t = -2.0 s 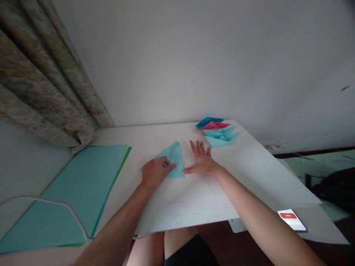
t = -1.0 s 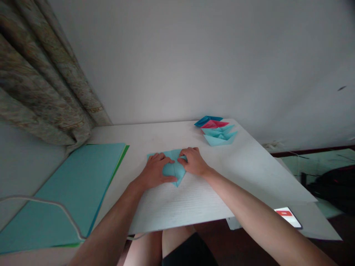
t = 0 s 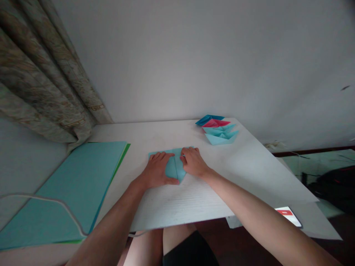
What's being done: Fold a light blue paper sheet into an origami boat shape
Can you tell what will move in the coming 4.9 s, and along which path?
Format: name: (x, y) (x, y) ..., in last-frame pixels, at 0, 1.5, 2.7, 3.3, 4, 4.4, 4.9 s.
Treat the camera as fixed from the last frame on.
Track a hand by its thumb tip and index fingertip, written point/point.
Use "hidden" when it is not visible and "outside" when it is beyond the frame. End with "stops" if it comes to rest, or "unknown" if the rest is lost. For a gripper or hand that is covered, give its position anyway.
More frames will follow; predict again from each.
left hand: (178, 183)/(174, 156) (173, 168)/(172, 162) (178, 171)/(174, 163) stops
right hand: (182, 158)/(181, 157) (181, 158)/(180, 157) (181, 158)/(180, 157) (181, 157)/(180, 157) (177, 179)/(186, 147) (177, 182)/(185, 147) (177, 184)/(187, 145)

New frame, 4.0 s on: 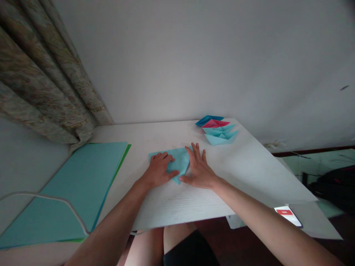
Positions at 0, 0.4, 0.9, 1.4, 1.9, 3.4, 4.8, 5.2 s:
right hand: (178, 179)/(186, 147) (177, 182)/(185, 148) (177, 184)/(187, 145) (181, 159)/(183, 148) (180, 157)/(180, 158) (184, 174)/(189, 149) (180, 158)/(180, 158) (180, 157)/(180, 158)

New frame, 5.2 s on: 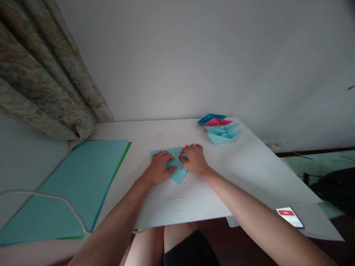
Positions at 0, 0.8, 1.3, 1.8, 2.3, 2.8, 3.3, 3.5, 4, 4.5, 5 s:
left hand: (174, 166)/(174, 162) (175, 167)/(175, 162) (174, 164)/(173, 163) (177, 167)/(175, 162) (176, 167)/(175, 162) (175, 167)/(175, 162) (175, 167)/(175, 162) (175, 167)/(175, 162) (175, 167)/(175, 162) (175, 166)/(175, 162) (174, 170)/(183, 162)
right hand: (181, 156)/(181, 156) (181, 156)/(181, 156) (181, 156)/(180, 156) (180, 156)/(181, 155) (179, 166)/(186, 146) (179, 176)/(195, 146) (187, 164)/(206, 140) (190, 159)/(210, 139) (198, 149)/(212, 140) (183, 171)/(202, 148) (180, 174)/(202, 150)

